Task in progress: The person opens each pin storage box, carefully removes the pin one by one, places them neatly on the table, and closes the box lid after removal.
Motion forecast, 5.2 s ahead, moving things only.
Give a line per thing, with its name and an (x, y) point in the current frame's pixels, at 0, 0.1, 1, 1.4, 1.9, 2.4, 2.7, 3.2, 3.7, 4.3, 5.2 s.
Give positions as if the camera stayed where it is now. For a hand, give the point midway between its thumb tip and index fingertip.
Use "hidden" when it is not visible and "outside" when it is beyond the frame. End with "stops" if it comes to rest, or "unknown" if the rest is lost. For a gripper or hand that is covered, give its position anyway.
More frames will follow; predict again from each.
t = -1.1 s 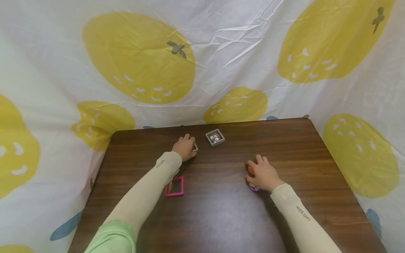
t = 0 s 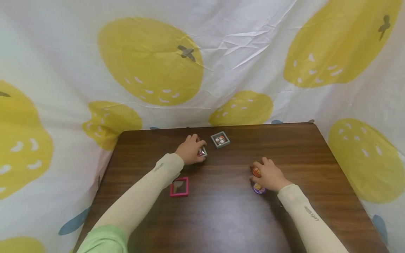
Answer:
pale green pin storage box: (201, 152) (203, 153) (225, 162) (226, 163) (224, 160) (226, 158) stops
round red pin: (201, 152) (203, 153) (223, 160) (225, 162) (223, 161) (224, 159) (228, 161) (226, 158) (224, 156) (230, 157) (228, 158)
left hand: (203, 150) (204, 151) (223, 157) (224, 160) (227, 159) (227, 155) (230, 156) (227, 153) (225, 148) (221, 146) (213, 146)
right hand: (245, 168) (245, 167) (225, 151) (225, 155) (225, 154) (225, 149) (223, 149) (224, 152) (225, 147) stops

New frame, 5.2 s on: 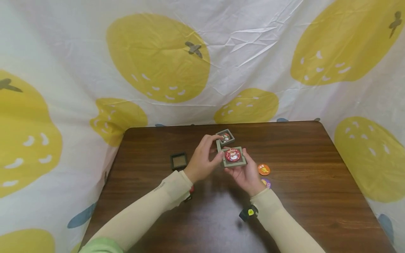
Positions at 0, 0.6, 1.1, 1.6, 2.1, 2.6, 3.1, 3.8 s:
pale green pin storage box: (233, 157) (230, 159) (225, 158) (218, 163) (216, 165) (211, 163) (204, 161) (202, 160)
round red pin: (233, 155) (231, 159) (225, 156) (220, 161) (219, 163) (249, 158) (282, 176) (279, 181)
left hand: (219, 144) (219, 152) (213, 152) (209, 156) (207, 159) (200, 158) (194, 156) (191, 156)
right hand: (231, 146) (229, 149) (227, 147) (212, 159) (210, 160) (238, 156) (268, 170) (267, 175)

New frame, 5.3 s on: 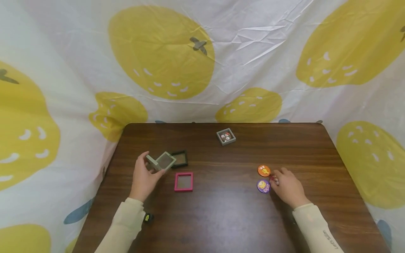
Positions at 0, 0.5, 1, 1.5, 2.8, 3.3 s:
pale green pin storage box: (163, 162) (160, 166) (162, 169) (162, 171) (162, 171) hidden
left hand: (157, 158) (154, 161) (158, 163) (160, 163) (160, 161) (193, 138)

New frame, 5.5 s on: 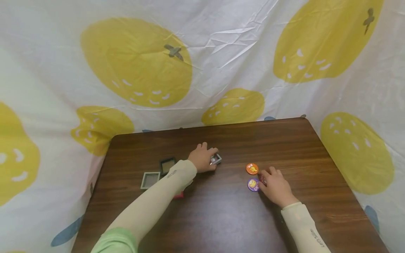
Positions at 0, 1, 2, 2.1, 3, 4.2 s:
gray pin storage box: (215, 160) (216, 162) (222, 164) stops
left hand: (213, 156) (211, 158) (223, 162) stops
right hand: (252, 175) (232, 159) (219, 160) (219, 161) (219, 154) (220, 154)

